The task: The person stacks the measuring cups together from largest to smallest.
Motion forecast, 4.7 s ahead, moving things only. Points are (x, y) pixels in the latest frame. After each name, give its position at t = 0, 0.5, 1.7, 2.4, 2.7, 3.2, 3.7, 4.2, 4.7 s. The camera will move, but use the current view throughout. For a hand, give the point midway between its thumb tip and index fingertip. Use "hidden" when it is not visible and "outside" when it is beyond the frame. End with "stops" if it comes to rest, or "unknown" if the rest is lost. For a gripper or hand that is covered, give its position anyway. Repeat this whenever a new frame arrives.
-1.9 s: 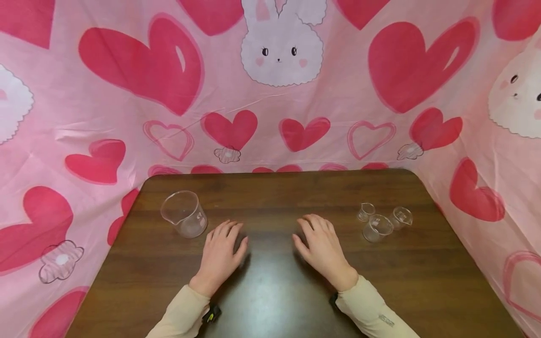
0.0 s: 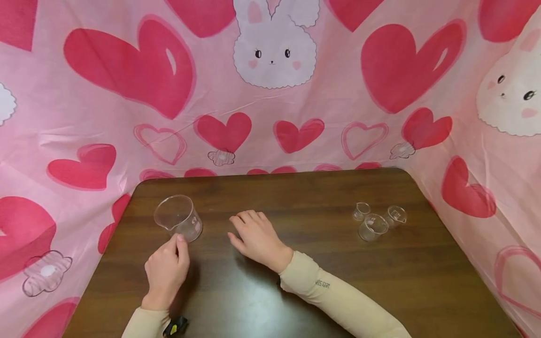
large clear glass beaker: (178, 219) (178, 219) (178, 219) (178, 219) (181, 222) (183, 222) (185, 222) (192, 224) (199, 226)
left hand: (177, 248) (174, 256) (148, 227) (154, 221) (156, 219) (160, 218) (161, 219) (167, 222) (174, 223)
right hand: (228, 229) (219, 229) (199, 224) (193, 222) (189, 225) (187, 222) (187, 221) (193, 220) (201, 222)

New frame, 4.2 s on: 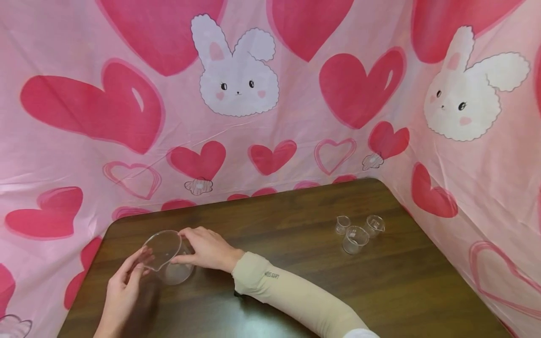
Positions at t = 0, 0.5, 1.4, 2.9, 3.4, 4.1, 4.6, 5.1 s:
large clear glass beaker: (168, 257) (176, 258) (197, 257) (232, 256) (240, 257) (250, 258) (254, 260) (255, 260)
left hand: (142, 257) (149, 258) (178, 259) (218, 256) (228, 255) (241, 258) (247, 258) (250, 259)
right hand: (171, 253) (179, 253) (206, 252) (239, 250) (247, 251) (259, 254) (264, 256) (265, 257)

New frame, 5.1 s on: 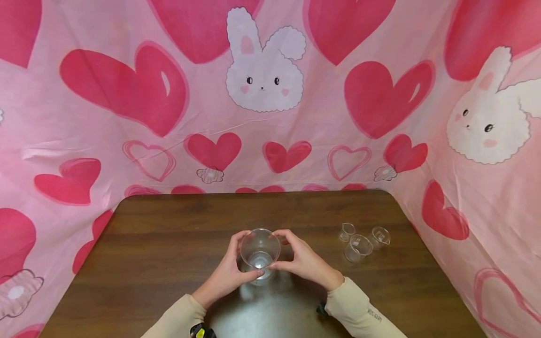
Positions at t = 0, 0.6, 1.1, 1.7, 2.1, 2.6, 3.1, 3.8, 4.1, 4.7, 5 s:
right hand: (270, 254) (272, 255) (273, 256) (274, 257) (278, 255) (290, 256) (305, 254) (341, 244) (351, 242) (356, 251) (360, 251)

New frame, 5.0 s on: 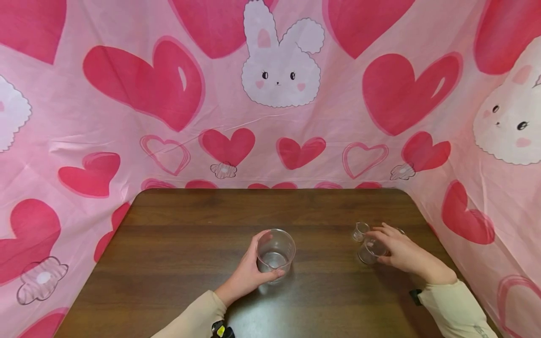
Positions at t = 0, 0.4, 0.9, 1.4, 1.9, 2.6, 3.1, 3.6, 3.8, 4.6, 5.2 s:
medium clear glass beaker: (372, 251) (373, 250) (373, 251) (370, 251) (364, 251) (357, 247) (347, 245) (334, 244) (330, 242) (319, 238) (310, 237)
right hand: (375, 252) (375, 252) (374, 251) (375, 254) (368, 252) (360, 247) (351, 244) (341, 243) (337, 241) (326, 234) (314, 231)

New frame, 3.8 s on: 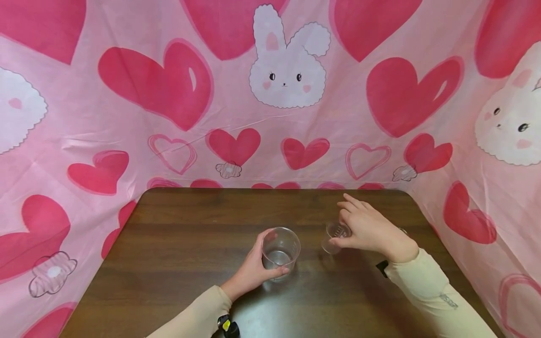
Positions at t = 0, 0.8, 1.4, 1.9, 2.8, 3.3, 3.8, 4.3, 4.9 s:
medium clear glass beaker: (336, 238) (325, 233) (315, 231) (303, 229) (285, 243) (282, 243) (279, 244) (278, 247) (278, 251)
right hand: (341, 238) (331, 232) (319, 229) (305, 227) (285, 230) (281, 237) (279, 238) (277, 244) (276, 246)

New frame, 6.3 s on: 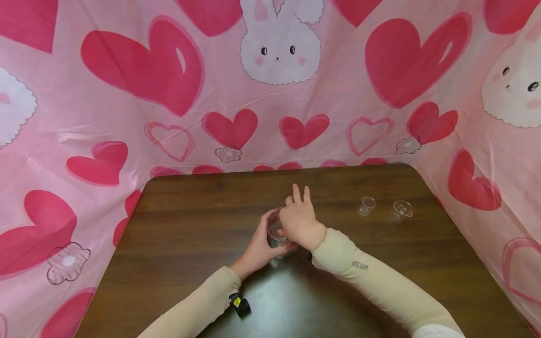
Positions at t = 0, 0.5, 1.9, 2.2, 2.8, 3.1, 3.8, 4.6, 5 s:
right hand: (282, 229) (285, 222) (318, 216) (326, 215) (335, 213) (345, 211) (361, 210) (393, 209) (401, 206)

